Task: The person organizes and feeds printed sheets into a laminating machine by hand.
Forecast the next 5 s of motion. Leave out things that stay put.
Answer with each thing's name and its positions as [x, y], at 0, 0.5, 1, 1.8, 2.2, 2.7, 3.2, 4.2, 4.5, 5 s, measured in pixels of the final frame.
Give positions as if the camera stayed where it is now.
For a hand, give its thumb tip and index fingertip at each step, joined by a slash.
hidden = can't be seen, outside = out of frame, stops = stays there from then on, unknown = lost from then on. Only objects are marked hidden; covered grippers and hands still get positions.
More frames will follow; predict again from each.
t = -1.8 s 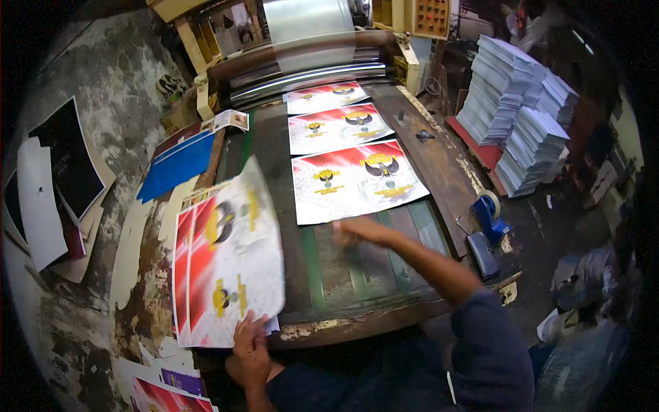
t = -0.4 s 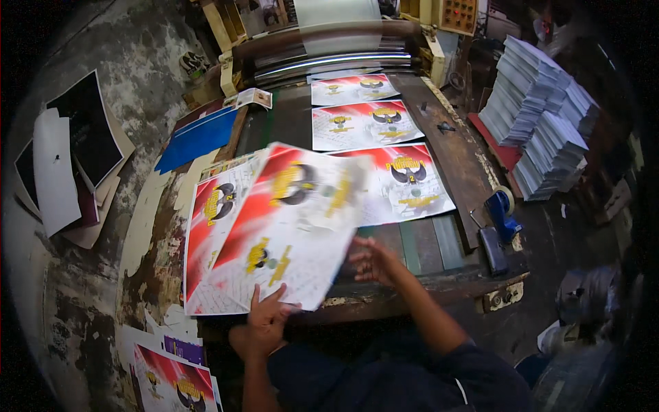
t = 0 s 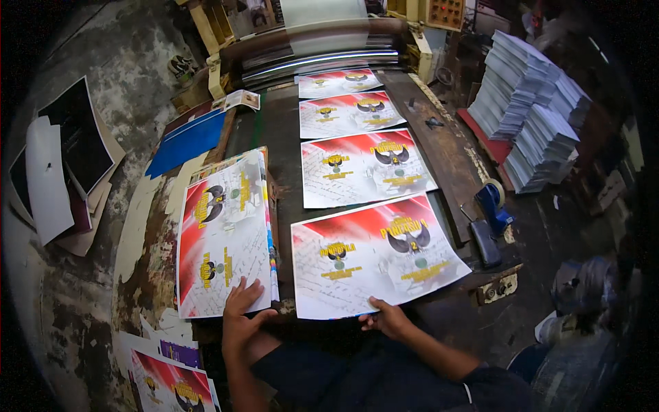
red and white printed sheet: [376, 257] [384, 252] [412, 216] stops
red and white printed sheet: [223, 235] [234, 264] [345, 293] [410, 299] [412, 294] [425, 262] stops
red and white printed sheet: hidden hidden [238, 294] [238, 294] [284, 336] [415, 350] [435, 347] stops
red and white printed sheet: hidden hidden hidden hidden hidden [285, 348] [285, 348] [333, 392] outside [435, 396]
left hand: [276, 313]/[261, 289] [228, 314]/[240, 309] [327, 366]/[325, 361] [305, 337]/[298, 327] [312, 367]/[310, 359] [376, 406]/[374, 386] [361, 381]/[336, 355] [344, 400]/[338, 392] outside [356, 393]/[347, 388]
right hand: [372, 298]/[363, 303] [387, 286]/[375, 291] [395, 316]/[383, 314] [417, 330]/[404, 336] [427, 333]/[415, 333] [432, 352]/[425, 351] [438, 360]/[430, 361] [439, 370]/[433, 358] [442, 378]/[431, 369] [436, 385]/[430, 386]

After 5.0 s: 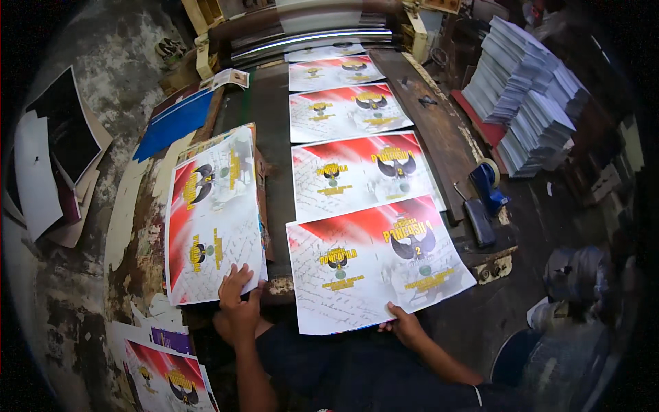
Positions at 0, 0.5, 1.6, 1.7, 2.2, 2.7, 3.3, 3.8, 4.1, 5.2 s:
red and white printed sheet: [376, 263] [375, 265] [349, 221] stops
red and white printed sheet: hidden hidden hidden hidden [381, 376] [378, 271] [335, 275] stops
red and white printed sheet: [214, 216] [244, 232] [362, 364] [369, 364] [400, 354] [399, 344] [386, 354] [372, 372] [363, 364] [351, 386]
red and white printed sheet: hidden hidden [247, 329] [247, 329] [247, 329] [247, 329] [247, 329] [247, 329] [247, 329] [218, 393]
left hand: [264, 285]/[250, 272] [261, 275]/[243, 263] [322, 382]/[323, 371] [324, 381]/[325, 369] [340, 369]/[338, 356] [330, 360]/[328, 349] [320, 367]/[318, 358] [309, 371]/[307, 364] [301, 384]/[296, 377] [234, 406]/[229, 392]
right hand: [390, 304]/[382, 309] [390, 300]/[380, 307] [407, 338]/[391, 329] [406, 339]/[392, 331] [407, 367]/[398, 353] [383, 352]/[374, 348] [369, 339]/[364, 331] [367, 379]/[354, 371] [357, 377]/[348, 376] [347, 381]/[332, 382]

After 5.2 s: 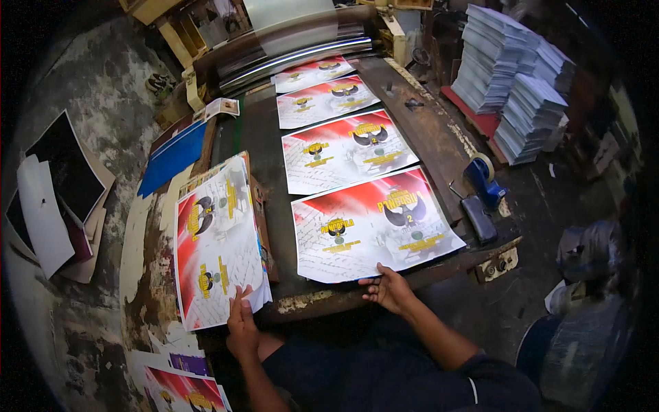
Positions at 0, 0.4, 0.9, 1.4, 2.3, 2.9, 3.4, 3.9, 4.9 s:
red and white printed sheet: [373, 227] [372, 236] [359, 253] stops
red and white printed sheet: [218, 245] [213, 283] [200, 347] [362, 366] [395, 373] stops
red and white printed sheet: hidden hidden hidden [195, 371] outside [402, 394] [409, 392] [399, 389] [386, 379]
left hand: [248, 301]/[245, 289] [249, 332]/[244, 321] [230, 381]/[234, 371] outside/[258, 404] outside outside outside outside outside/[334, 403]
right hand: [381, 264]/[365, 272] [375, 267]/[361, 273] [365, 284]/[353, 286] [363, 380]/[355, 381] [405, 393]/[393, 385] [408, 411]/[400, 411] [413, 410]/[401, 411] outside/[392, 405] outside

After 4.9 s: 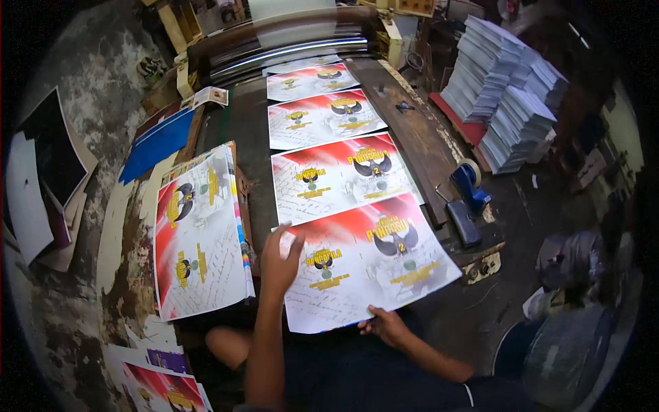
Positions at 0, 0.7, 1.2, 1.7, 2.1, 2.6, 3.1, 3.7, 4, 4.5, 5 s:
red and white printed sheet: [340, 177] [330, 157] [344, 141] stops
red and white printed sheet: [366, 263] [359, 231] [348, 208] [388, 229] stops
red and white printed sheet: [198, 235] [198, 235] [198, 235] [198, 275] [284, 286] [387, 288] [385, 266] [382, 133] stops
red and white printed sheet: hidden hidden hidden hidden [190, 284] [190, 284] [233, 319] [398, 307] [406, 300] [409, 283] [408, 259]
red and white printed sheet: hidden hidden hidden hidden hidden hidden hidden [269, 322] [277, 311] [284, 288] [289, 309]
left hand: [296, 238]/[282, 227] [276, 167]/[264, 169] [218, 254]/[199, 229] [248, 326]/[240, 314] [282, 355]/[284, 352] [285, 349]/[275, 336] [262, 354]/[270, 356] [338, 362]/[329, 357] [319, 337]/[292, 330] [310, 316]/[286, 310] [323, 336]/[313, 333]
right hand: [368, 307]/[361, 310] [361, 301]/[348, 306] [369, 278]/[365, 269] [377, 291]/[366, 282] [376, 305]/[360, 297] [387, 322]/[378, 324] [406, 312]/[397, 307] [417, 318]/[411, 321] [424, 319]/[419, 322] [431, 309]/[421, 318] [434, 287]/[419, 292]

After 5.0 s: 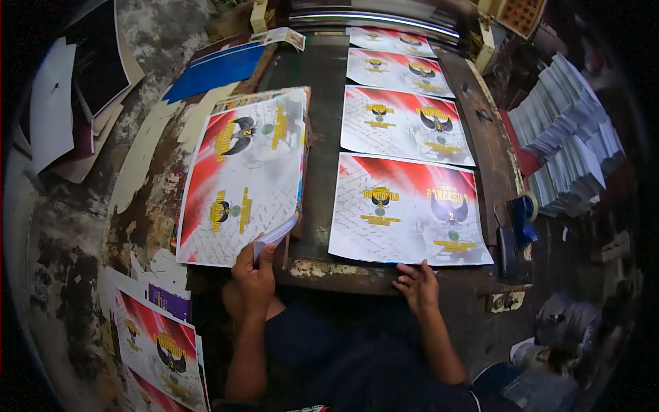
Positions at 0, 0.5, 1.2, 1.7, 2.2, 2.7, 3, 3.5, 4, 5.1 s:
red and white printed sheet: [407, 211] [429, 125] stops
red and white printed sheet: [242, 177] [249, 148] [261, 151] [266, 164] [294, 172] [423, 172] [441, 172] [440, 140] [443, 33] [443, 33]
red and white printed sheet: hidden hidden hidden hidden hidden [279, 171] [279, 171] [290, 166] [442, 193] [448, 148]
left hand: [272, 247]/[263, 241] [259, 235]/[263, 233] [308, 247]/[297, 238] [298, 252]/[298, 242] [243, 227]/[254, 222] [341, 259]/[317, 220] [318, 256]/[309, 231] [288, 242]/[285, 238] [350, 266]/[323, 223] [293, 239]/[290, 230]
right hand: [426, 262]/[408, 263] [332, 124]/[314, 129] [331, 130]/[338, 113] [430, 178]/[431, 171] [395, 216]/[382, 215] [410, 213]/[403, 218] [414, 205]/[405, 210] [421, 171]/[407, 177] [411, 242]/[402, 245] [423, 185]/[411, 188]

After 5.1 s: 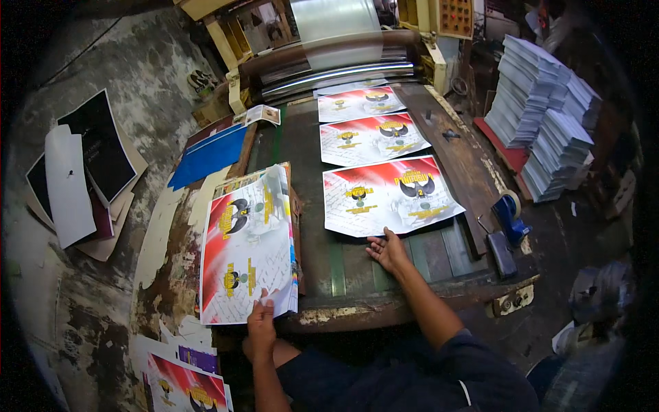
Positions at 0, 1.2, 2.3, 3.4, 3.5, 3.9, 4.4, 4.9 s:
red and white printed sheet: [389, 196] [355, 118] stops
red and white printed sheet: [245, 247] [395, 239] [367, 141] stops
red and white printed sheet: hidden [243, 249] [365, 260] [396, 217] [398, 206] stops
red and white printed sheet: hidden hidden [237, 252] [248, 247] [250, 246] [279, 242] [396, 264] [396, 245]
left hand: [266, 300]/[265, 291] [289, 311]/[285, 294] [326, 334]/[323, 320] [280, 301]/[277, 295] [281, 301]/[278, 295] [292, 309]/[296, 308] outside/[277, 397] [272, 396]/[263, 355]
right hand: [387, 229]/[377, 233] [401, 275]/[391, 281] [391, 290]/[385, 294] [401, 258]/[394, 260] [401, 258]/[398, 256] [391, 270]/[383, 263] [399, 303]/[391, 308] [415, 277]/[403, 284]

